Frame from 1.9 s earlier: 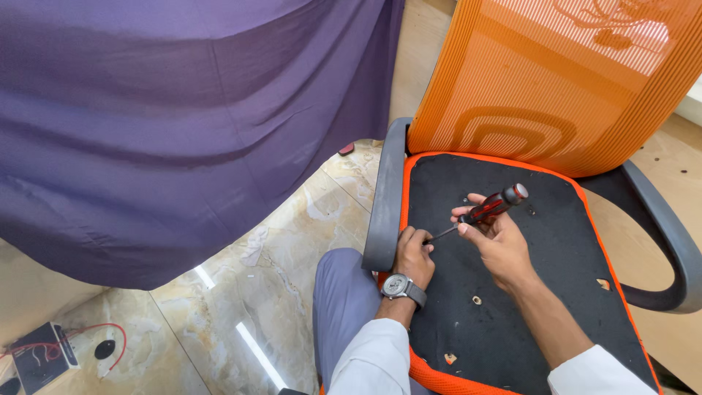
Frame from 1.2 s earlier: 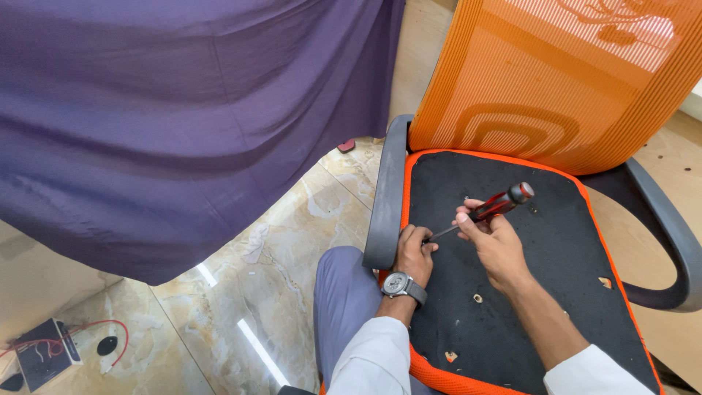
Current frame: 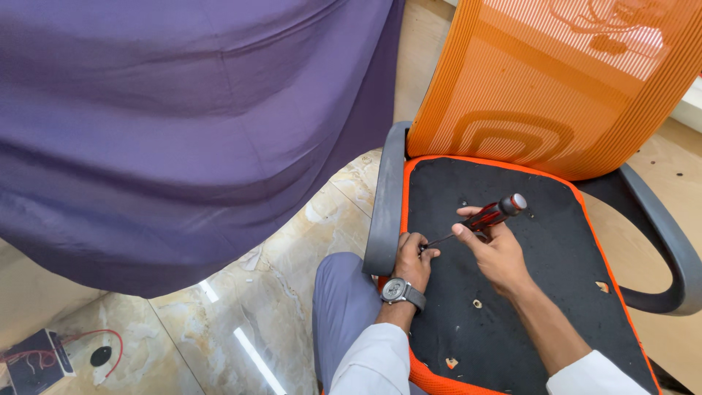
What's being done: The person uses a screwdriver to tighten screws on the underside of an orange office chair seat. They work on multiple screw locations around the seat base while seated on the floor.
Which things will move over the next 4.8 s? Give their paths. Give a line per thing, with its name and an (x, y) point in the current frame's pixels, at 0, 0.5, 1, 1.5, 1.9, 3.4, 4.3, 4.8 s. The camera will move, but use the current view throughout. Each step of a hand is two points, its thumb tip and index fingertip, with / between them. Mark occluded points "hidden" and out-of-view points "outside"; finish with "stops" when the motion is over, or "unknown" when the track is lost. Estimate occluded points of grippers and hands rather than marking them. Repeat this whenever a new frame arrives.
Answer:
red and black screwdriver: (480, 221) (478, 228) (478, 214) (481, 215) (483, 220) (478, 217) (581, 228) (637, 253)
orange seat cushion with black underside: (517, 272) (514, 271) (512, 271) (512, 270) (513, 270) (513, 271) (504, 272) (501, 267)
left hand: (433, 251)/(425, 245) (421, 250)/(423, 244) (418, 255)/(427, 240) (420, 252)/(424, 243) (418, 247)/(422, 240) (419, 248)/(423, 242) (430, 240)/(416, 242) (437, 248)/(424, 244)
right hand: (456, 230)/(461, 213) (451, 236)/(454, 218) (455, 232)/(461, 200) (459, 232)/(476, 190) (451, 231)/(457, 213) (447, 227)/(457, 206) (561, 230)/(571, 239) (615, 254)/(625, 269)

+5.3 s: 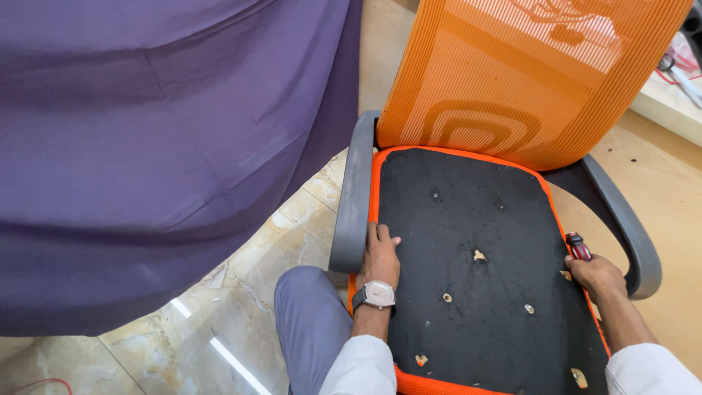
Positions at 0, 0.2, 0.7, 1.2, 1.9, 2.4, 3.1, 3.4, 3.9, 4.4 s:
red and black screwdriver: (581, 253) (577, 259) (562, 241) (549, 236) (553, 248) (545, 242) (544, 239) (545, 239) (544, 243) (564, 299)
orange seat cushion with black underside: (477, 264) (474, 272) (466, 250) (458, 248) (462, 247) (453, 244) (449, 246) (449, 242) (443, 244) (454, 247)
left hand: (398, 237)/(384, 236) (398, 246)/(384, 244) (391, 229)/(377, 227) (386, 225)/(375, 225) (377, 217)/(364, 217) (372, 226)/(358, 226) (454, 270)/(445, 263) (446, 256)/(441, 253) (518, 293)/(514, 282) (505, 292)/(508, 292)
right hand: (565, 257)/(580, 263) (562, 261)/(576, 265) (548, 245)/(559, 245) (533, 238)/(545, 236) (535, 250)/(550, 241) (534, 246)/(546, 237) (526, 244)/(537, 232) (526, 242)/(539, 238) (528, 248)/(543, 244) (553, 315)/(549, 276)

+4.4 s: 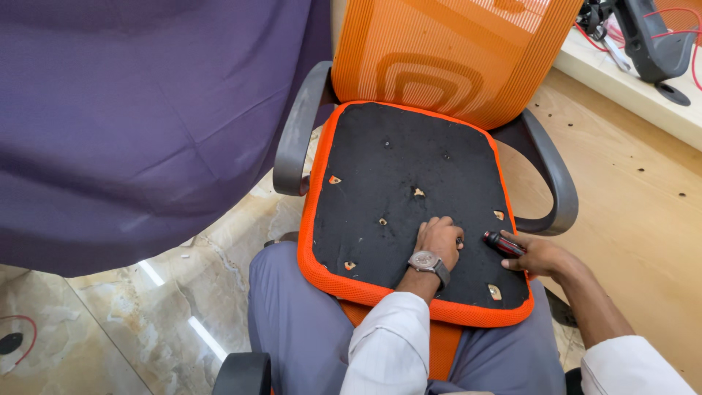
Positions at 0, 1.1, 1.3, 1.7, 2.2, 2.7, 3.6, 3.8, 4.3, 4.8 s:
red and black screwdriver: (512, 249) (514, 218) (514, 215) (519, 213) (439, 198) (423, 198) (411, 205) (407, 203) (403, 205) (395, 201)
small black screw: (460, 240) (350, 206) (322, 201) (331, 208) (356, 239) (363, 236) (349, 248) (347, 249) (351, 249) (354, 250)
left hand: (457, 240)/(460, 240) (358, 206)/(348, 202) (333, 202)/(321, 201) (344, 216)/(330, 211) (357, 250)/(360, 234) (356, 247)/(358, 240) (367, 244)/(357, 239) (367, 244)/(358, 238) stops
right hand: (501, 263)/(501, 230) (496, 231)/(502, 225) (496, 229)/(504, 228) (497, 219)/(512, 226) (440, 193)/(440, 184) (422, 196)/(433, 167) (406, 207)/(416, 169) (400, 207)/(413, 168) (390, 209)/(403, 181) (386, 208)/(392, 186)

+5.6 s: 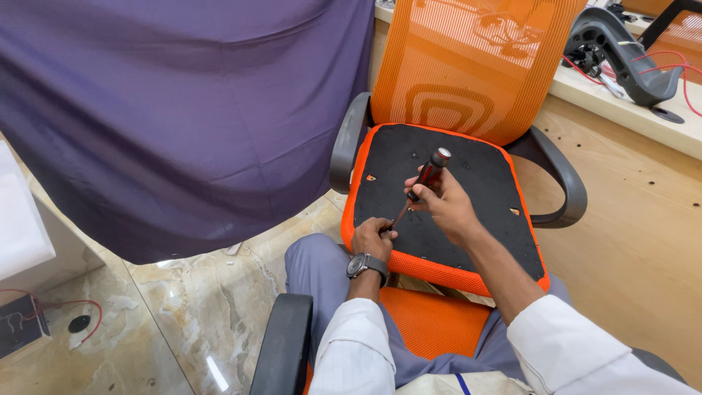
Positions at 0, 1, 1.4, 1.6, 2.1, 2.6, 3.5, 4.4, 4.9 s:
red and black screwdriver: (422, 184) (420, 185) (425, 184) (419, 183) (425, 184) (424, 183) (416, 182) (441, 195) (441, 189)
small black screw: (385, 230) (387, 230) (387, 226) (390, 228) (387, 229) (388, 229) (389, 227) (400, 233) (393, 225)
right hand: (417, 187)/(419, 172) (409, 197)/(412, 181) (414, 195)/(417, 181) (408, 194)/(412, 184) (409, 193)/(416, 181) (419, 199)/(417, 174) (415, 199)/(409, 173) (426, 205)/(440, 187) (429, 199)/(439, 180)

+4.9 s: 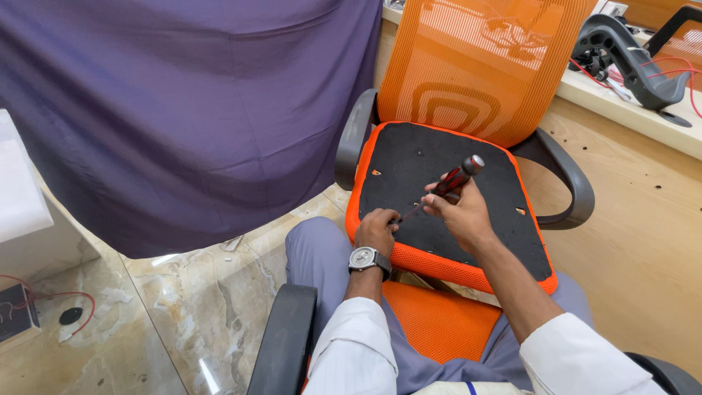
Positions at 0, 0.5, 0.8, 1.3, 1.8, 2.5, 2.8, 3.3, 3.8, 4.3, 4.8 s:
red and black screwdriver: (444, 188) (436, 179) (435, 179) (428, 175) (424, 175) (429, 175) (427, 177) (425, 175) (421, 174) (429, 178) (432, 180)
right hand: (432, 197)/(442, 179) (424, 191)/(433, 169) (424, 189)/(432, 171) (412, 191)/(424, 178) (416, 189)/(421, 169) (418, 186)/(421, 169) (406, 189)/(416, 176) (409, 190)/(418, 175) (410, 189)/(414, 173) (407, 188)/(412, 168) (406, 191)/(417, 178)

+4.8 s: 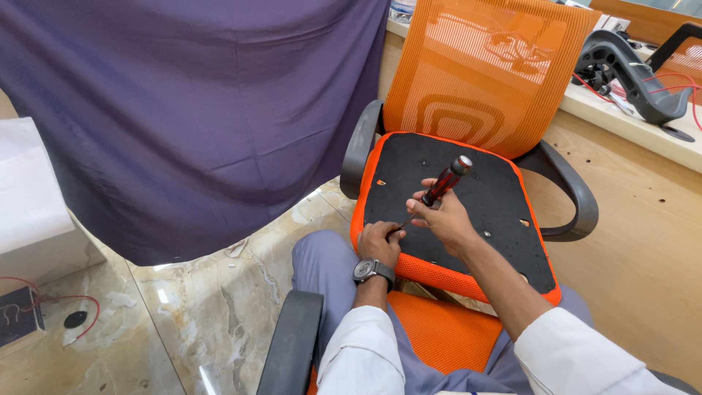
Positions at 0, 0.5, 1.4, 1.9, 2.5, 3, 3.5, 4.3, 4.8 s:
right hand: (411, 200)/(422, 188) (406, 200)/(417, 193) (418, 200)/(423, 171) (409, 199)/(419, 177) (407, 193)/(414, 189) (406, 204)/(418, 195) (411, 203)/(420, 189) (405, 200)/(415, 204) (403, 202)/(417, 201)

